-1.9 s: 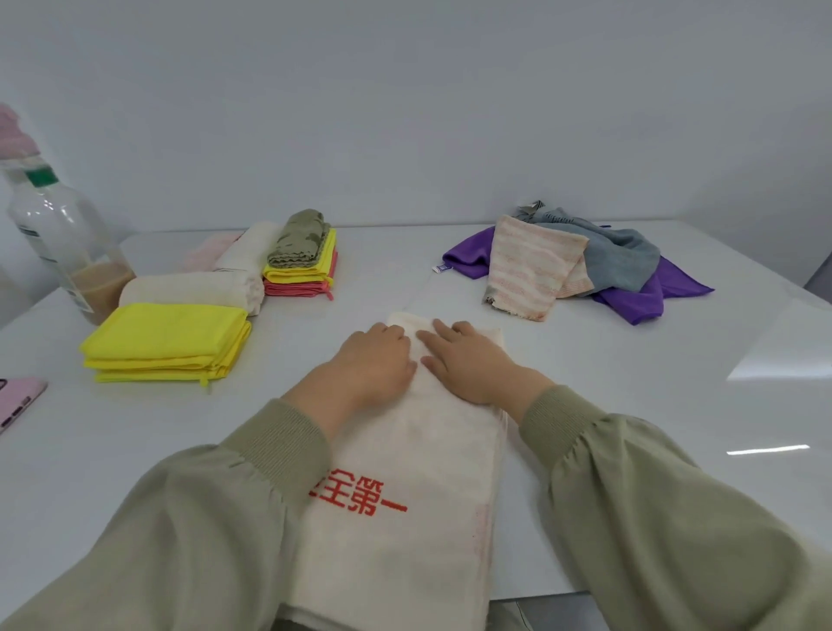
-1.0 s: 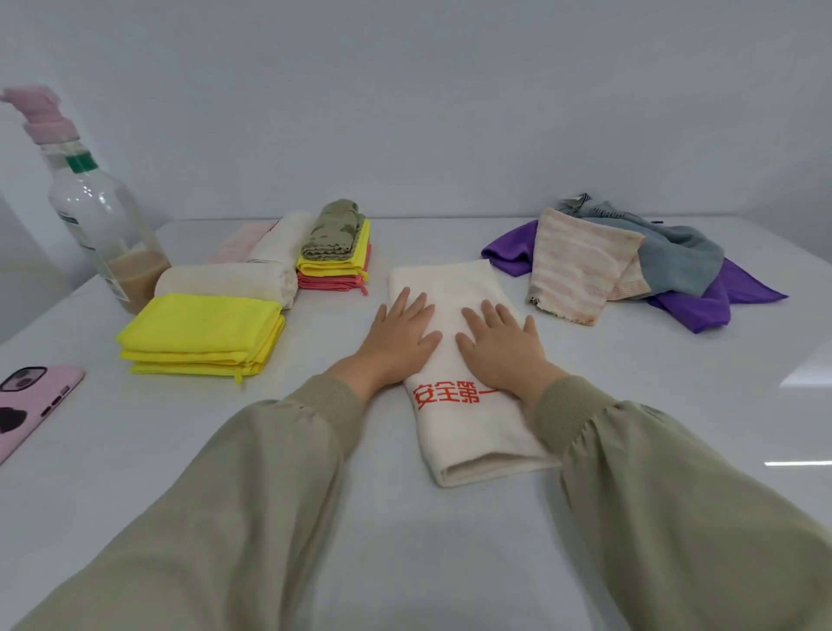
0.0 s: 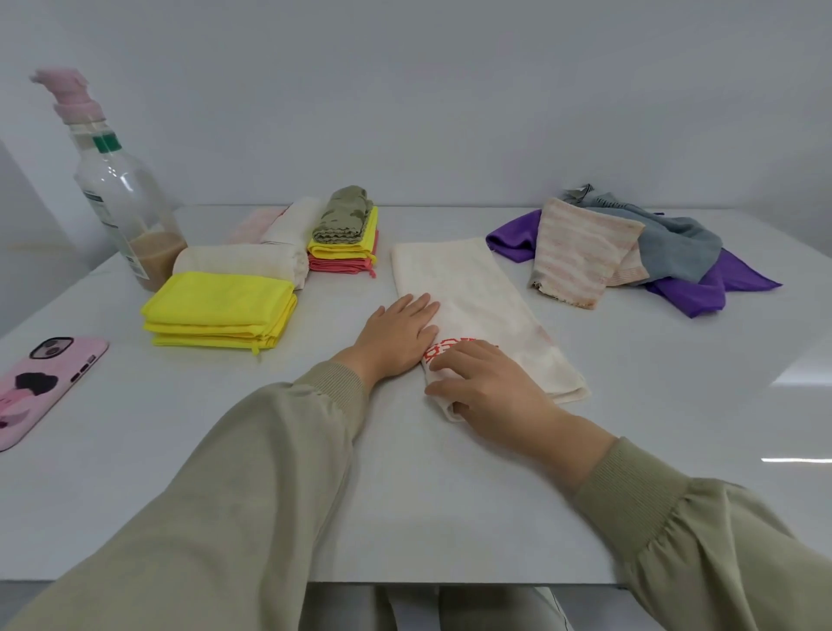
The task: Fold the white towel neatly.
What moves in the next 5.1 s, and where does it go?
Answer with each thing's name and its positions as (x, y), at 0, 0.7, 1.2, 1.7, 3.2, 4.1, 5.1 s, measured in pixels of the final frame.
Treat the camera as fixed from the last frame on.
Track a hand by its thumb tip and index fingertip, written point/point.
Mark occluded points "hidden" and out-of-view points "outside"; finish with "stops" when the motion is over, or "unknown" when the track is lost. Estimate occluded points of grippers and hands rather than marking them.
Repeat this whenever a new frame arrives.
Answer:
white towel with red lettering: (478, 323) (476, 324) (475, 393) (477, 398) (471, 377) (474, 388) (466, 369)
left hand: (432, 322)/(435, 296) (434, 325)/(438, 303) (434, 319)/(432, 298) (393, 277)/(379, 279) (393, 257)/(397, 274) (405, 296)/(396, 282) (392, 302)/(395, 309)
right hand: (457, 387)/(433, 389) (468, 372)/(491, 404) (468, 332)/(459, 314) (496, 282)/(492, 273) (502, 248)/(492, 270) (489, 291)/(489, 268) (504, 288)/(498, 296)

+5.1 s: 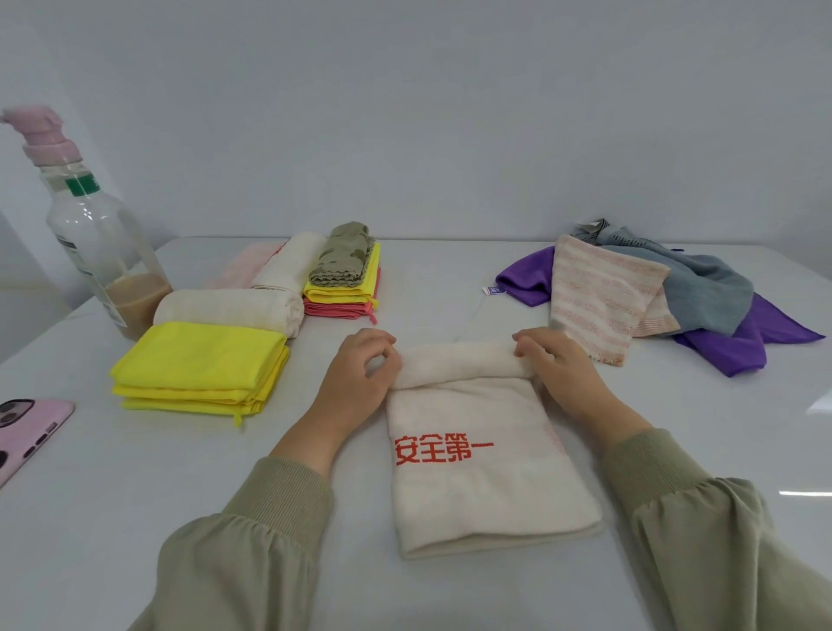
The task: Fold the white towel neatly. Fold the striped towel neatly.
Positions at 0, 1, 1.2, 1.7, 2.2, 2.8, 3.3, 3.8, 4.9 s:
white towel with red lettering: (478, 440) (475, 414) (471, 424) (475, 431) (473, 409) (453, 417) (405, 378) (304, 331) (315, 347)
left hand: (395, 360)/(398, 369) (392, 387)/(397, 369) (385, 382)/(395, 390) (413, 402)/(400, 389) (395, 416)/(404, 384) (446, 392)/(438, 369) (404, 367)/(376, 362) (343, 363)/(342, 328) (448, 359)/(447, 328)
right hand: (520, 345)/(513, 354) (544, 388)/(533, 369) (523, 389)/(534, 402) (521, 401)/(523, 379) (529, 419)/(533, 394) (471, 385)/(481, 394) (445, 356)/(449, 327) (377, 333)/(377, 307) (507, 351)/(500, 332)

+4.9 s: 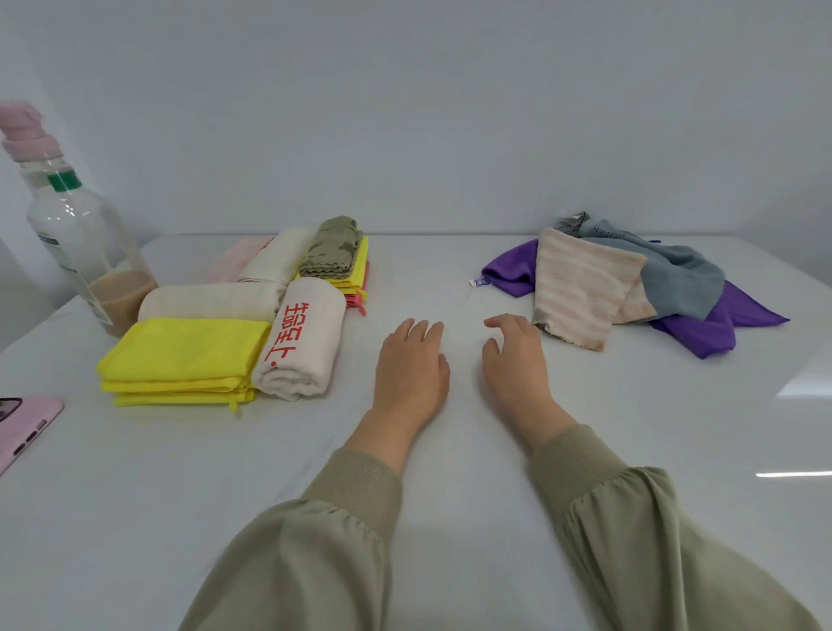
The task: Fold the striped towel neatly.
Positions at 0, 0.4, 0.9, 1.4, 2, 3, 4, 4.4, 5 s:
pink and white striped towel: (586, 286) (592, 282) (498, 339) (504, 328) (506, 324) (487, 262) (548, 198) (544, 165) (535, 128)
left hand: (438, 348)/(437, 318) (465, 368)/(461, 336) (448, 342)/(451, 324) (465, 392)/(470, 351) (441, 356)/(451, 369) outside (452, 1)/(448, 26) outside outside
right hand: (495, 339)/(488, 321) (563, 345)/(566, 340) (500, 347)/(496, 338) (501, 369)/(494, 364) (466, 393)/(459, 374) outside outside outside outside

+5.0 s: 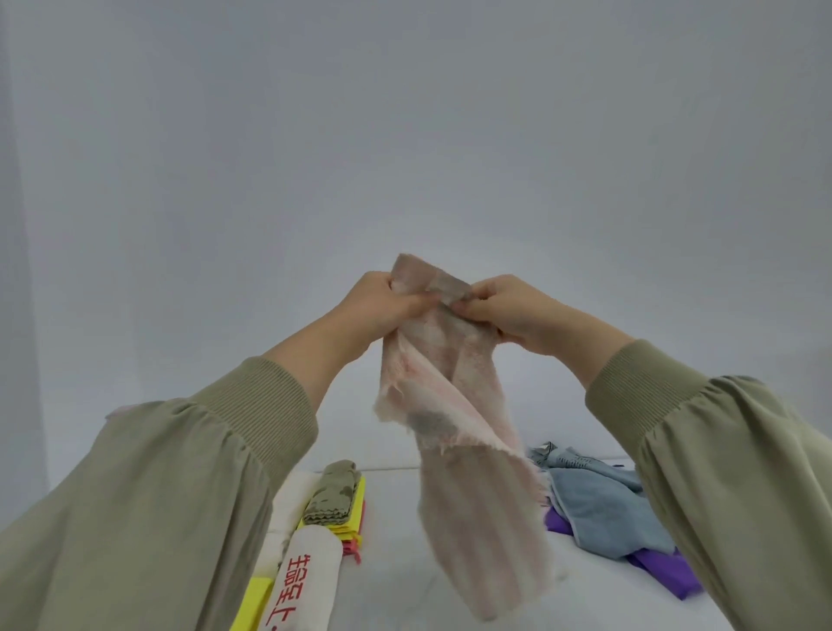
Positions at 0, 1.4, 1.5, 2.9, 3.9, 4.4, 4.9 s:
pink and white striped towel: (465, 429) (461, 480) (455, 483) (437, 454) (458, 453) (470, 507) (446, 520)
left hand: (439, 296)/(434, 302) (443, 334)/(428, 338) (445, 341)/(428, 341) (349, 329)/(341, 326) (377, 296)/(392, 298) (357, 370)/(353, 367) (366, 441)/(370, 453)
right hand: (448, 304)/(452, 318) (452, 312)/(484, 326) (451, 316)/(484, 330) (551, 298)/(543, 316) (580, 263)/(597, 266) (552, 315)/(565, 323) (530, 423)/(519, 432)

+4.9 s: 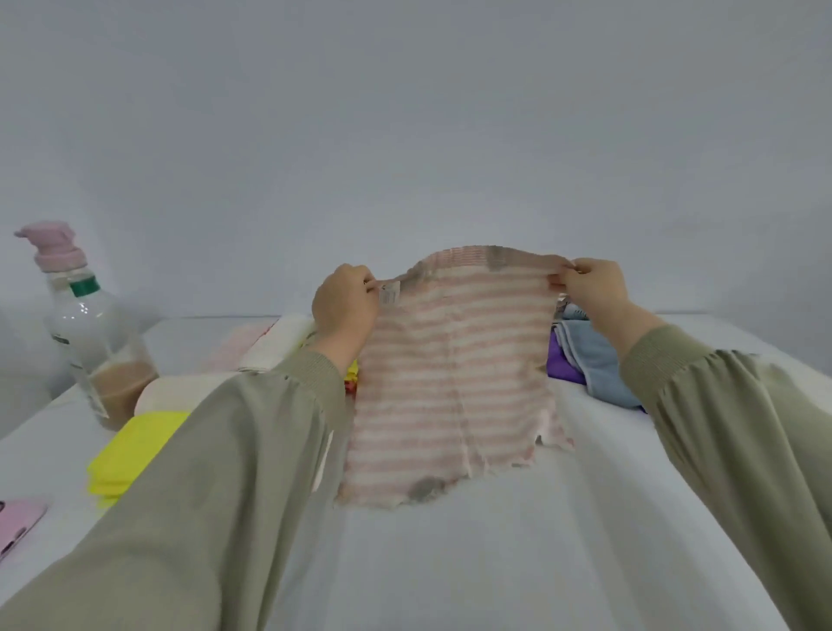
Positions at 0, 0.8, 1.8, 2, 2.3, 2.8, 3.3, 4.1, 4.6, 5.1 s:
pink and white striped towel: (455, 371) (466, 429) (474, 443) (483, 459) (493, 491) (493, 535) (485, 579) (513, 571) (501, 551) (499, 543)
left hand: (363, 284)/(368, 298) (383, 472)/(394, 463) (405, 510)/(407, 514) (416, 504)/(403, 525) (428, 494)/(428, 490) (443, 508)/(432, 456) (425, 465)/(394, 505) (413, 437)/(409, 438) (396, 412)/(390, 409) (420, 424)/(428, 401)
right hand: (565, 272)/(550, 281) (592, 452)/(578, 446) (512, 488)/(496, 488) (501, 501)/(496, 515) (476, 475)/(499, 504) (510, 460)/(513, 429) (485, 515)/(484, 465) (499, 451)/(493, 426) (494, 428)/(485, 394) (482, 432)/(464, 380)

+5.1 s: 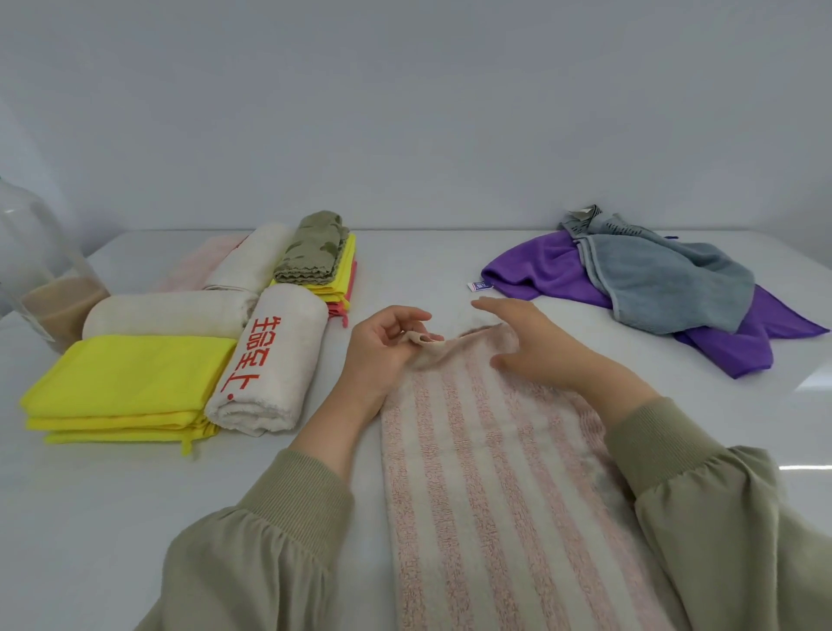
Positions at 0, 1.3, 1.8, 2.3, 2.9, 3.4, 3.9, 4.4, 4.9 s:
pink and white striped towel: (507, 475) (474, 362) (481, 397) (480, 407) (477, 450) (476, 446) (482, 465) (473, 434) (473, 437)
left hand: (421, 348)/(431, 321) (386, 241)/(401, 244) (398, 397)/(408, 380) (399, 418)/(414, 432) (397, 400)/(396, 383) (429, 442)/(415, 373) (453, 481)/(458, 419) (468, 485)/(466, 434) (441, 454)/(421, 468)
right hand: (492, 356)/(473, 298) (535, 256)/(521, 259) (577, 408)/(564, 395) (571, 454)/(560, 460) (578, 415)/(534, 386) (538, 432)/(541, 434) (511, 425)/(489, 401) (521, 420)/(516, 408) (522, 412)/(514, 402)

